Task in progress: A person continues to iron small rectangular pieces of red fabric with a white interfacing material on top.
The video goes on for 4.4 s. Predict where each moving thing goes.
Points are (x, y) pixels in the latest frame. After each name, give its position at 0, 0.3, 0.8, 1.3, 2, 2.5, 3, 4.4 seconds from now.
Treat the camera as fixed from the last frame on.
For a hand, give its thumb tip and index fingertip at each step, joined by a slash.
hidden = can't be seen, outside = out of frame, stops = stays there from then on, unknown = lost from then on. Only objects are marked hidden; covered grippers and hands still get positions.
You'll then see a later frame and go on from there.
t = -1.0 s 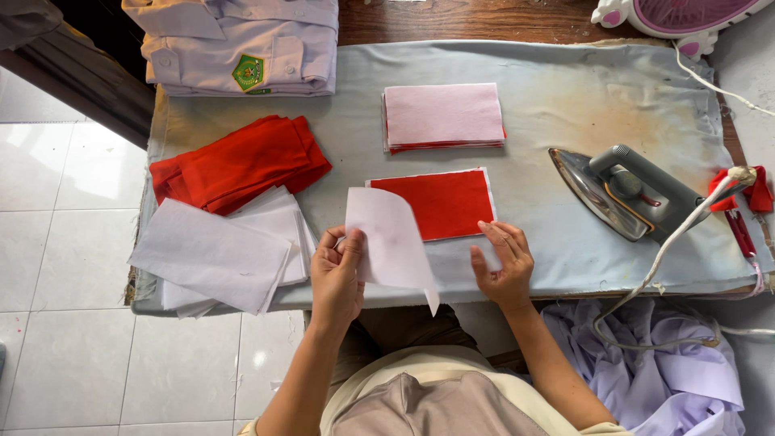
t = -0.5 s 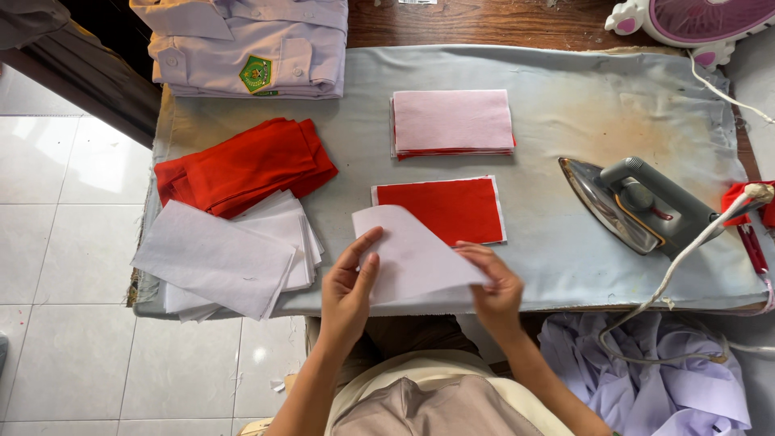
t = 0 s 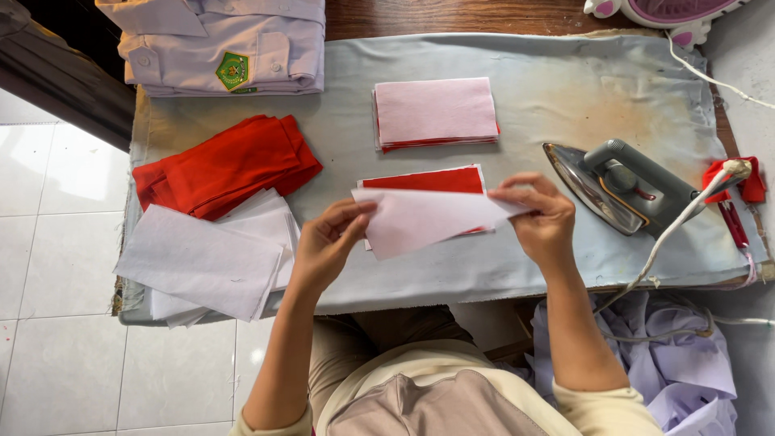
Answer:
white rectangular interfacing sheet: (431, 217) (420, 206) (424, 207) (423, 205) (421, 208) (423, 205) (423, 208) (416, 209)
gray electric iron: (624, 188) (624, 188) (624, 188) (624, 188) (624, 188) (624, 188) (624, 188) (469, 200)
left hand: (370, 223)/(370, 207) (365, 217)/(365, 197) (374, 220)/(371, 195) (380, 222)/(374, 197) (375, 222)/(370, 195) (415, 223)/(411, 190) (417, 227)/(415, 193) (410, 237)/(377, 195)
right hand: (496, 202)/(490, 197) (498, 209)/(475, 212) (475, 198)/(483, 181) (465, 200)/(469, 179) (453, 218)/(455, 185) (458, 220)/(457, 188) (444, 210)/(442, 178) (426, 172)/(453, 175)

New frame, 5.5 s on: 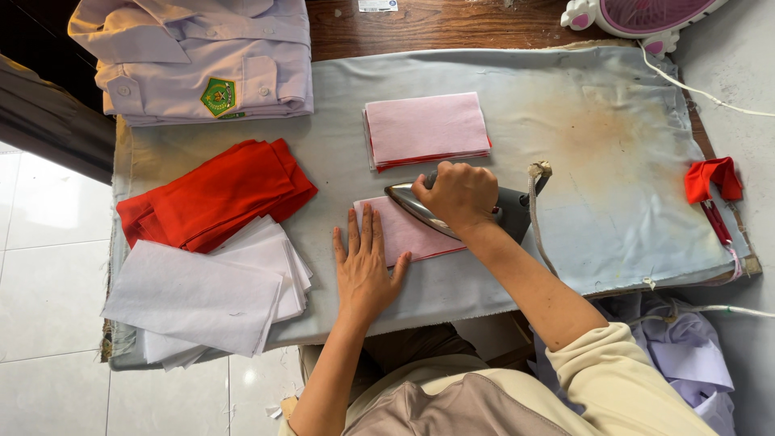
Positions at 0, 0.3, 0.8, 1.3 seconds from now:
gray electric iron: (465, 210) (464, 211) (544, 229) (433, 230)
left hand: (410, 254)/(375, 214) (410, 255)/(373, 214) (393, 260)/(368, 225) (385, 263)/(365, 230)
right hand: (423, 183)/(446, 184) (421, 183)/(446, 185) (502, 185)/(527, 192) (392, 199)/(424, 205)

